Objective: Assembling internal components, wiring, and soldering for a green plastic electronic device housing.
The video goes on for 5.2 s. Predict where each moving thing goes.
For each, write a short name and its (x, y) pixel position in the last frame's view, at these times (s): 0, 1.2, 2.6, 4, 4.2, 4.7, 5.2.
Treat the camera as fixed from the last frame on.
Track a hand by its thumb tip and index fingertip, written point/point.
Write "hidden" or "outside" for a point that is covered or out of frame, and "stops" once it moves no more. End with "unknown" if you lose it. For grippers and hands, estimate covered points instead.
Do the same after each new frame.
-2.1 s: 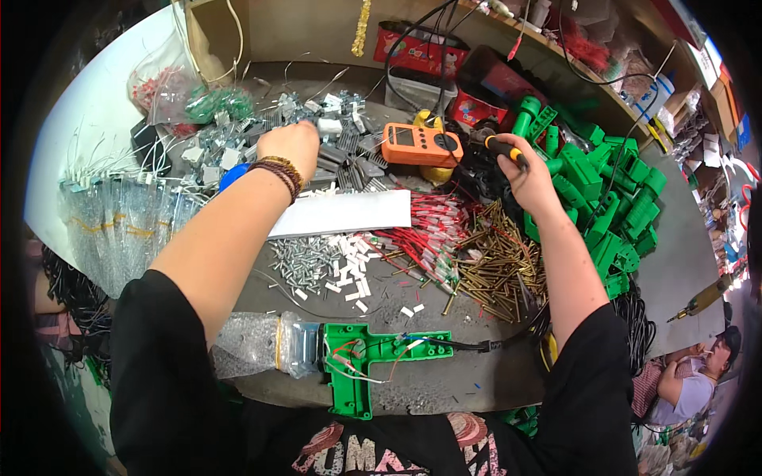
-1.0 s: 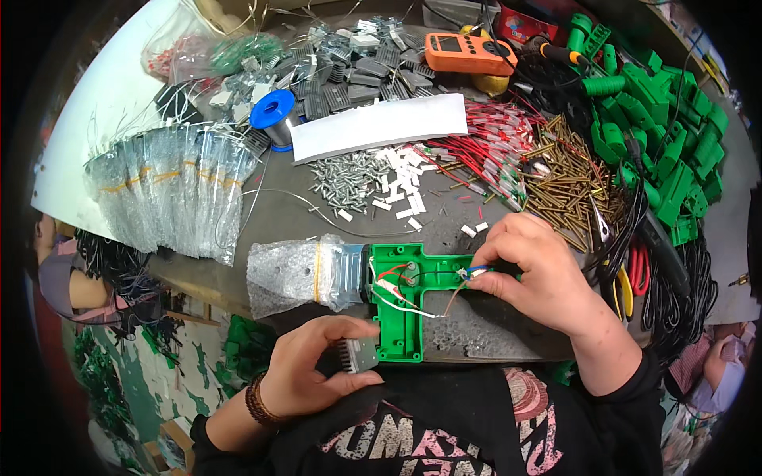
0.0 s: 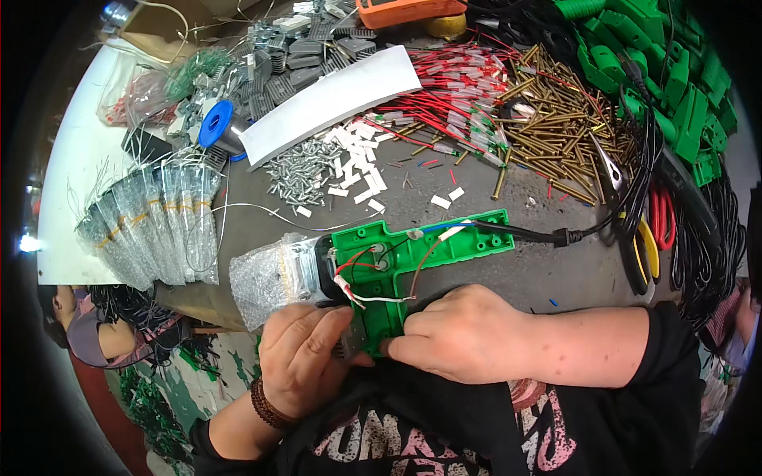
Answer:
red wire with white sleeve: (343, 286) (343, 286) (374, 280) stops
black power cord with blue and brown leads: (452, 230) (452, 230) (459, 283) (452, 298) (461, 291) (456, 294) (462, 291)
left hand: (372, 356)/(347, 309) (310, 314)/(303, 305) (386, 314)/(382, 305) (377, 306)/(372, 308) (379, 308)/(374, 308) (377, 309)/(371, 309) (386, 311)/(378, 306)
right hand: (420, 359)/(421, 352) (466, 310)/(457, 279) (427, 299)/(423, 279) (423, 302)/(428, 291) (418, 311)/(429, 293) (425, 298)/(426, 289) (425, 304)/(425, 287)

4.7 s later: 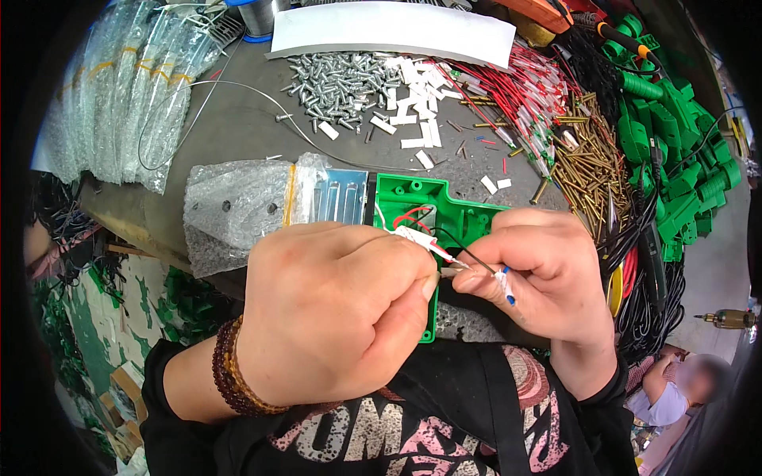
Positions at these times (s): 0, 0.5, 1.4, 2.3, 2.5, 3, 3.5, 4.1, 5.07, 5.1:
green housing with bubble-wrapped plate: (407, 223) (407, 223) (407, 223) (407, 223) (407, 223) (407, 223) (420, 222) (410, 215) (439, 234) (439, 234)
red wire with white sleeve: (417, 237) (418, 241) (420, 243) (425, 243) (426, 244) (419, 243) (431, 170) (426, 194) (471, 200) (471, 200)
black power cord with blue and brown leads: (505, 284) (518, 282) (520, 273) (524, 274) (524, 279) (535, 233) (529, 186) stops
left hand: (406, 281)/(405, 280) (414, 286)/(411, 278) (408, 287)/(405, 279) (406, 290)/(404, 279) (408, 291)/(409, 279) (394, 275)/(403, 257) (374, 250)/(405, 218) (355, 260)/(396, 207) (326, 86)/(338, 42) (319, 30)/outside
right hand: (464, 280)/(467, 271) (466, 287)/(472, 268) (464, 280)/(465, 265) (460, 277)/(480, 262) (471, 270)/(483, 266) (526, 237)/(515, 212) (432, 301)/(428, 275) (404, 298)/(410, 289) (485, 290)/(477, 261) (486, 300)/(481, 277)

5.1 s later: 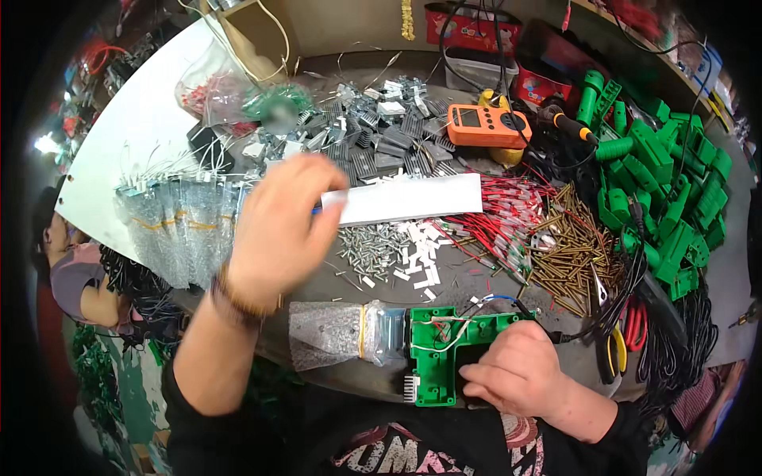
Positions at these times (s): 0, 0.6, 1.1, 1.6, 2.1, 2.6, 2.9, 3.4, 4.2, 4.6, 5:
metal thermostat with thin probe wire: hidden hidden (408, 154) (514, 297) (491, 392) (516, 354) (504, 350) (482, 365) (474, 365) stops
left hand: (345, 222)/(349, 201) (407, 142)/(402, 117) (411, 114)/(400, 122) (529, 285)/(506, 289) (402, 371)/(404, 364) (363, 351)/(363, 311) (382, 370)/(371, 319) (390, 373)/(359, 344) (370, 368)/(346, 346) (372, 367)/(345, 348) (373, 367)/(340, 349)
right hand: (477, 377)/(466, 361) (484, 372)/(471, 359) (482, 368)/(473, 358) (498, 340)/(498, 230) (492, 398)/(474, 390) (555, 383)/(522, 352) (545, 374)/(515, 348) (523, 381)/(496, 366) (517, 385)/(490, 363) (524, 383)/(492, 355) (517, 393)/(489, 361)

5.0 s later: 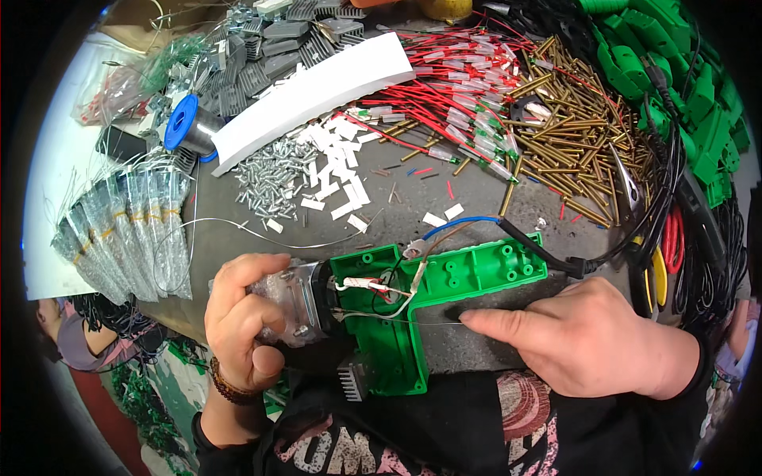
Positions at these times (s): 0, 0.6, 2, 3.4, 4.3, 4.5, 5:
green housing with bubble-wrapped plate: (371, 295) (371, 295) (384, 280) (376, 280) stops
metal thermostat with thin probe wire: (452, 321) (450, 353) hidden (473, 310) (397, 348) (390, 353) (385, 342)
strand of solder wire: (226, 221) (226, 221) (226, 221) (226, 221) (226, 221) (226, 221) (185, 218)
left hand: (280, 365)/(270, 325) (279, 373)/(269, 326) (336, 323)/(345, 297) (376, 396)/(357, 366) (386, 394)/(351, 354) (375, 398)/(337, 365) (307, 224)/(292, 218)
right hand: (523, 358)/(475, 316) (529, 397)/(468, 353) (420, 337)/(389, 291) (457, 355)/(463, 253) (409, 369)/(381, 322) (413, 369)/(375, 319) outside

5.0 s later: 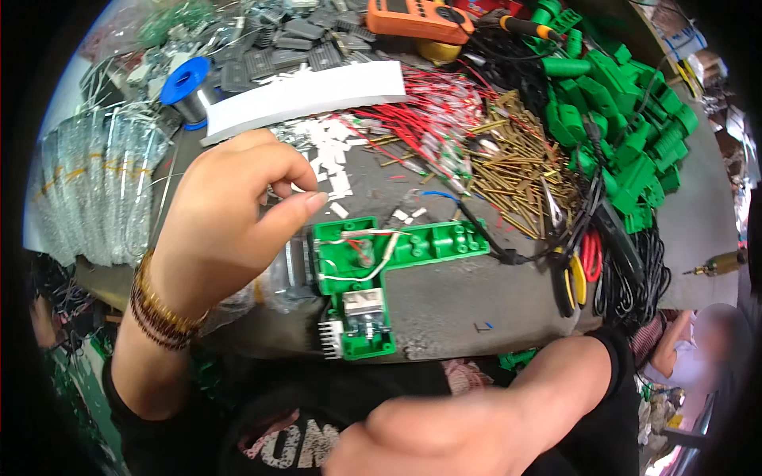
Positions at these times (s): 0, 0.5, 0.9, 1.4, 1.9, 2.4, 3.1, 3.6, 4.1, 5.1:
black and yellow soldering iron: (514, 25) (514, 25) (523, 18) (535, 221) (523, 222) (515, 222) (514, 224) (515, 223) (514, 224) (532, 226)
strand of solder wire: (173, 176) (149, 175) (167, 196) (174, 184) (179, 188) (181, 188) (182, 184) (183, 185) (195, 175) (195, 175)
red wire with white sleeve: (357, 233) (357, 233) (357, 233) (357, 233) (357, 233) (357, 233) (357, 233) (357, 233) (389, 230) (348, 255)
left hand: (307, 201)/(294, 193) (288, 215)/(278, 203) (312, 311)/(307, 306) (311, 302)/(314, 299) (312, 300)/(316, 296) (321, 297)/(321, 295) (330, 300)/(330, 292) (330, 301)/(329, 291) (372, 241)/(371, 214) (342, 280)/(365, 240)
right hand: outside/(335, 474) (577, 180)/(584, 145) (552, 17)/(549, 8) (636, 171)/(590, 138) (634, 183)/(577, 143) (630, 186)/(574, 146) (627, 187)/(573, 142) (624, 187)/(572, 143) (616, 183)/(567, 142) (634, 191)/(584, 139)

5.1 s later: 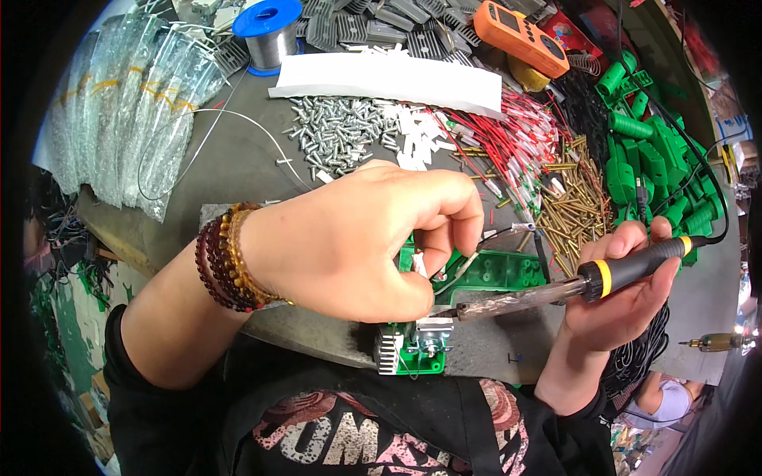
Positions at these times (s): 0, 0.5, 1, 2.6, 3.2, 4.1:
black and yellow soldering iron: (599, 278) (588, 271) (635, 302) (586, 285) (586, 285) (577, 286)
left hand: (414, 291)/(450, 254) (418, 293)/(453, 253) (418, 293)/(450, 256) (415, 298)/(454, 258) (415, 296)/(451, 262) (387, 202)/(389, 185)
right hand: (681, 269)/(654, 211) (671, 256)/(642, 206) (692, 289)/(678, 244) (656, 275)/(632, 236) stops

